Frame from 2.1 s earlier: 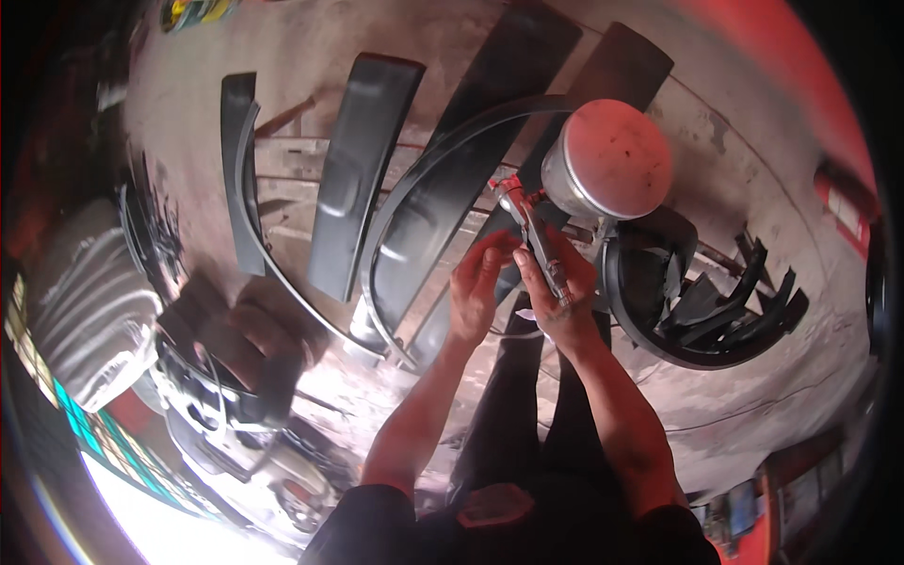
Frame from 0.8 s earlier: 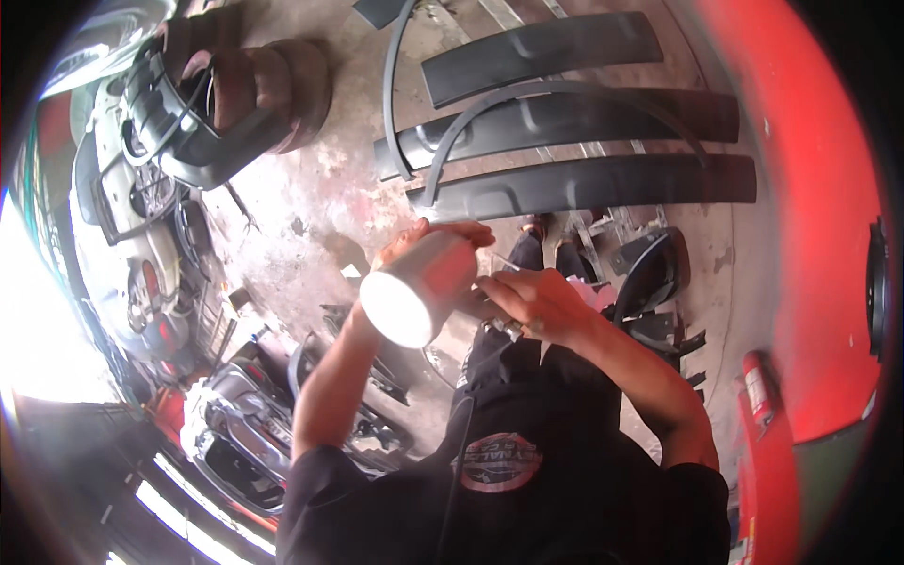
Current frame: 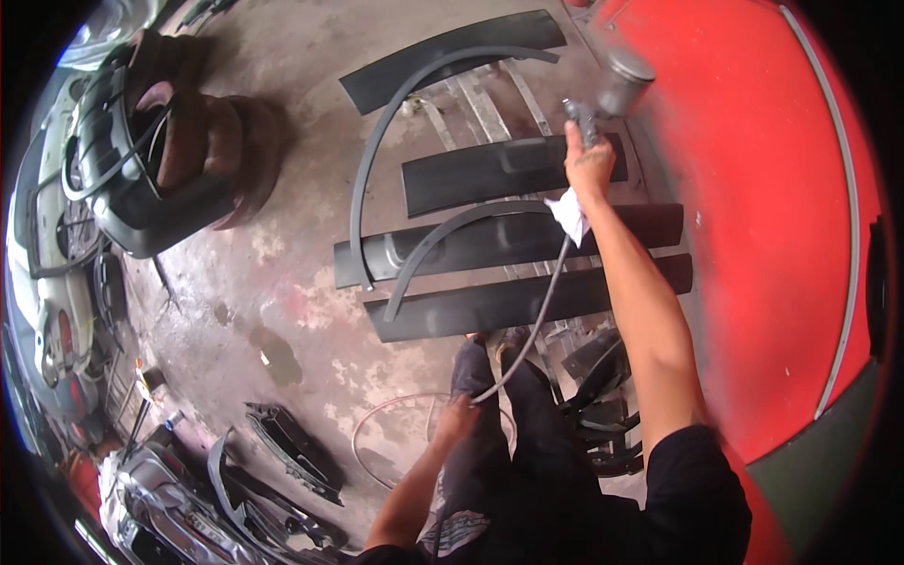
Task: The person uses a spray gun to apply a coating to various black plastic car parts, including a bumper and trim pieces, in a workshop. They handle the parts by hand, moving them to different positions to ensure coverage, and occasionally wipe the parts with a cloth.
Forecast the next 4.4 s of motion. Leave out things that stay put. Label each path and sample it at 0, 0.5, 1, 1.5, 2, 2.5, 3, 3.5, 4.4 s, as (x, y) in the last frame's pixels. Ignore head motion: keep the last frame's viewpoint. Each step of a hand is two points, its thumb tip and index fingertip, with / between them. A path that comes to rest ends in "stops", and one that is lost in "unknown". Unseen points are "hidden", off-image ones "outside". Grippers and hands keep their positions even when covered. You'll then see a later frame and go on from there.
metal spray gun with paint cup: (605, 102) (519, 70) (588, 59) (396, 163) (611, 69) (379, 231) (412, 312) (449, 288) (625, 256)
air hose with white rag tied on: (494, 388) (499, 399) (499, 395) (498, 413) (496, 406) (502, 435) (493, 465) (446, 486) (440, 473)
left hand: (479, 410)/(470, 401) (470, 423)/(466, 416) (480, 421)/(476, 412) (481, 428)/(480, 421) (487, 423)/(483, 415) (495, 440)/(493, 434) (472, 458)/(470, 451) (418, 474)/(413, 468) (408, 458)/(406, 455)
right hand: (567, 127)/(574, 139) (503, 109)/(511, 115) (558, 87)/(568, 90) (421, 205)/(420, 191) (576, 87)/(585, 98) (418, 263)/(418, 246) (449, 348)/(447, 325) (460, 332)/(469, 320) (583, 276)/(585, 278)

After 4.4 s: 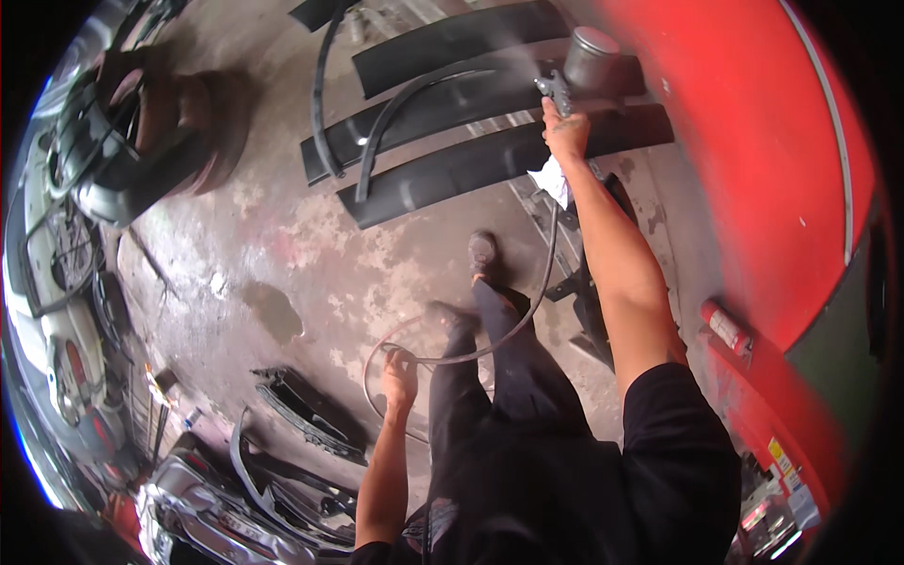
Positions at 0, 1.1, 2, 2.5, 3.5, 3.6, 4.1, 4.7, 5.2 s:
metal spray gun with paint cup: (576, 76) (554, 136) (301, 96) hidden outside outside (237, 3) outside outside
air hose with white rag tied on: (445, 360) (352, 366) (131, 244) (93, 79) outside outside outside outside outside
left hand: (411, 362)/(409, 357) (321, 339)/(321, 329) (117, 162)/(121, 152) (116, 22)/(123, 18) outside outside outside outside outside
right hand: (541, 103)/(546, 111) (507, 180)/(512, 189) (258, 149)/(275, 148) outside outside outside outside outside outside

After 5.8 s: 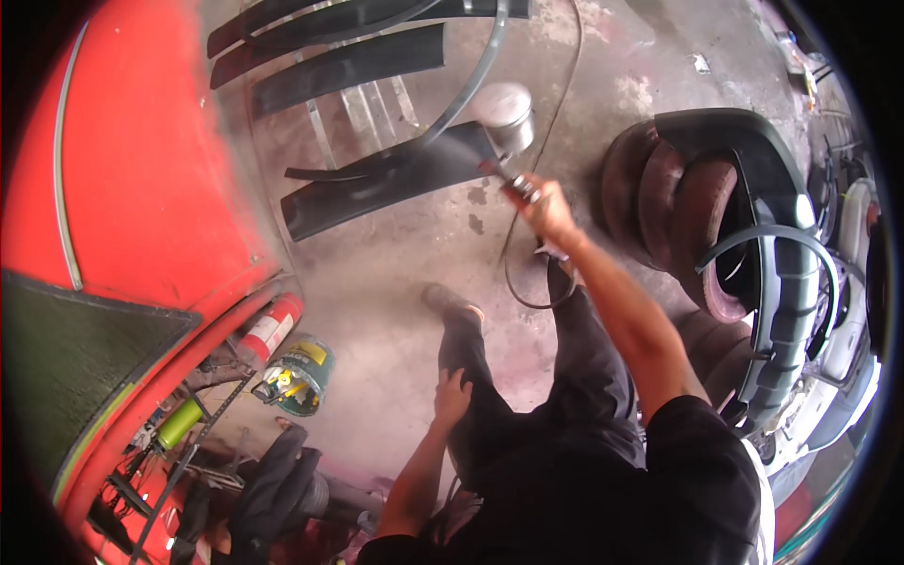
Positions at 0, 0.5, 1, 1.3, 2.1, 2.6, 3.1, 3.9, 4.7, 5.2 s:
metal spray gun with paint cup: (504, 141) (575, 63) outside outside outside (509, 5) (612, 17) (240, 51) (367, 35) (603, 318)
air hose with white rag tied on: (516, 297) (570, 238) (606, 203) (554, 165) (518, 159) (594, 182) (540, 297) (303, 306) (341, 330) (384, 387)
left hand: (471, 382)/(462, 367) (547, 359)/(546, 352) (526, 377)/(524, 373) (544, 370)/(543, 364) (559, 272)/(547, 259) (594, 218)/(589, 217) (537, 321)/(531, 321) (377, 337)/(379, 335) (391, 349)/(391, 342) (364, 358)/(372, 338)
right hand: (505, 194)/(509, 183) (573, 109)/(574, 100) (577, 2)/(581, 5) outside outside (513, 50)/(510, 41) (584, 47)/(589, 53) (229, 86)/(242, 79) (343, 73)/(359, 75) (519, 347)/(516, 345)

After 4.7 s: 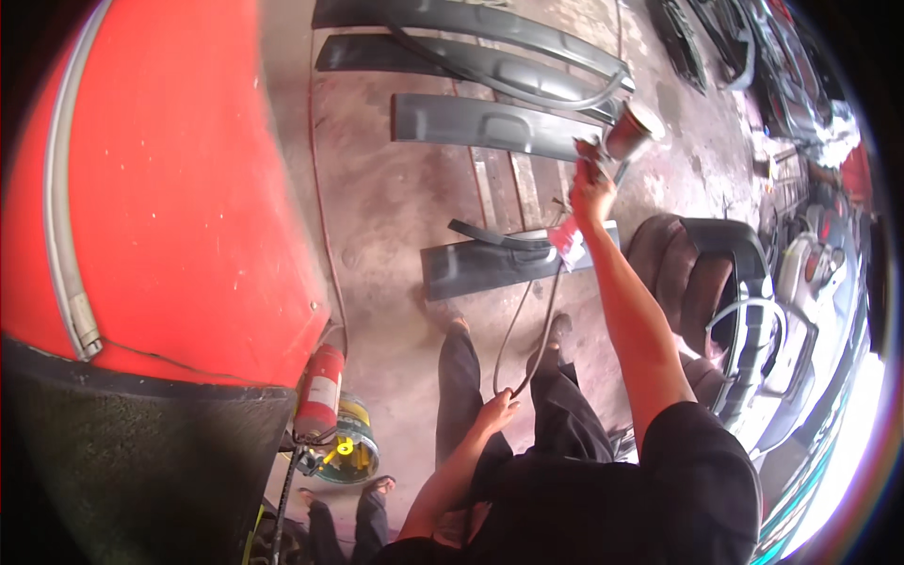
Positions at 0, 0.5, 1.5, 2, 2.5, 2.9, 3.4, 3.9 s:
metal spray gun with paint cup: (619, 144) (712, 354) (736, 397) (861, 279) hidden hidden (813, 94) (803, 123)
air hose with white rag tied on: (514, 393) (585, 430) (756, 316) (773, 336) (711, 156) (847, 186) (801, 192) (796, 163)
left hand: (518, 404)/(511, 397) (493, 416)/(493, 396) (742, 414)/(774, 380) unknown
right hand: (581, 160)/(582, 165) (676, 377)/(668, 378) (702, 411)/(713, 398) (697, 334)/(697, 326) (710, 207)/(706, 209) (800, 189)/(796, 190) (773, 218)/(768, 219) (786, 164)/(783, 161)

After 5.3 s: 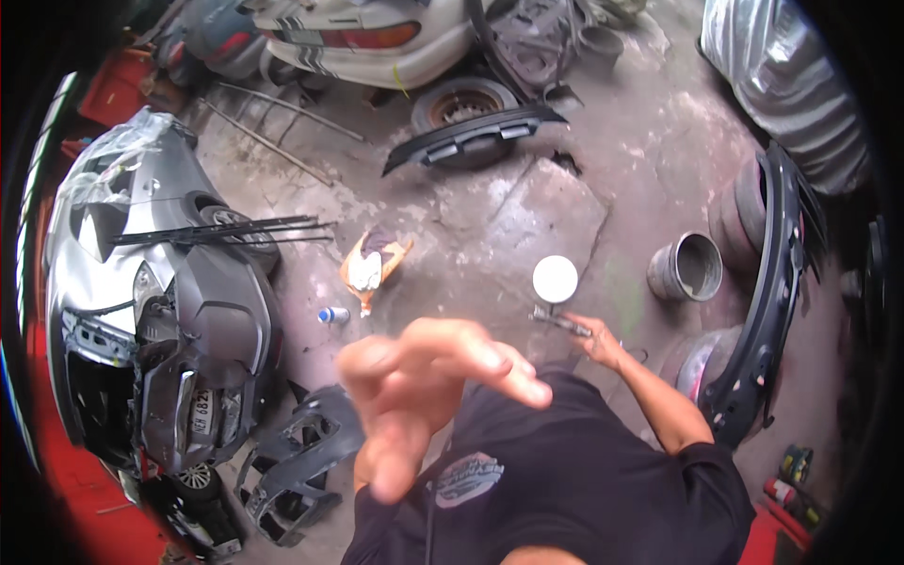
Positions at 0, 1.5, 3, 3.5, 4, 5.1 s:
metal spray gun with paint cup: (555, 294) (618, 89) outside (773, 17) hidden (759, 15)
air hose with white rag tied on: (638, 353) (667, 219) (741, 139) (659, 132) (715, 72) (729, 44)
left hand: (405, 467)/(396, 308) (626, 97)/(625, 58) unknown
right hand: (572, 341)/(564, 317) (603, 130)/(609, 118) (665, 240)/(667, 247) (656, 151)/(658, 157) (667, 85)/(669, 91) (698, 69)/(700, 77)

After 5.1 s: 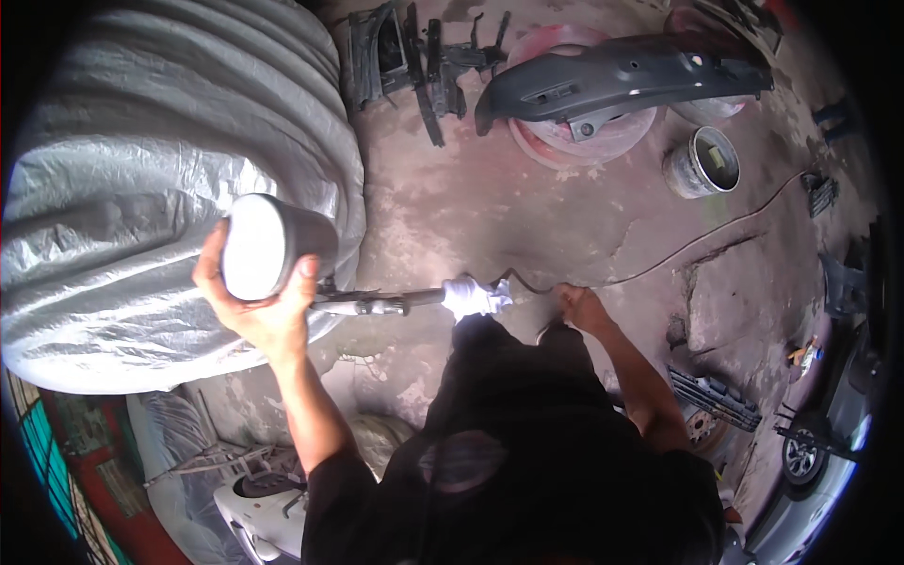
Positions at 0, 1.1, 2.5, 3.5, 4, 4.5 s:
metal spray gun with paint cup: (297, 266) (404, 156) (436, 97) (451, 114) (444, 101) (446, 104)
air hose with white rag tied on: (544, 290) (479, 159) (467, 103) (474, 116) (461, 104) hidden
long flat black plastic trim panel: (421, 82) (421, 82) (431, 59) (435, 51) (403, 71) (400, 76)
left hand: (316, 255)/(220, 230) (369, 140)/(345, 100) (429, 82)/(428, 73) (433, 57)/(429, 57) (397, 70)/(407, 64) (391, 69)/(404, 65)
right hand: (556, 304)/(556, 291) (401, 191)/(396, 173) (419, 108)/(423, 97) (425, 123)/(433, 122) (423, 110)/(430, 114) (424, 117)/(432, 114)

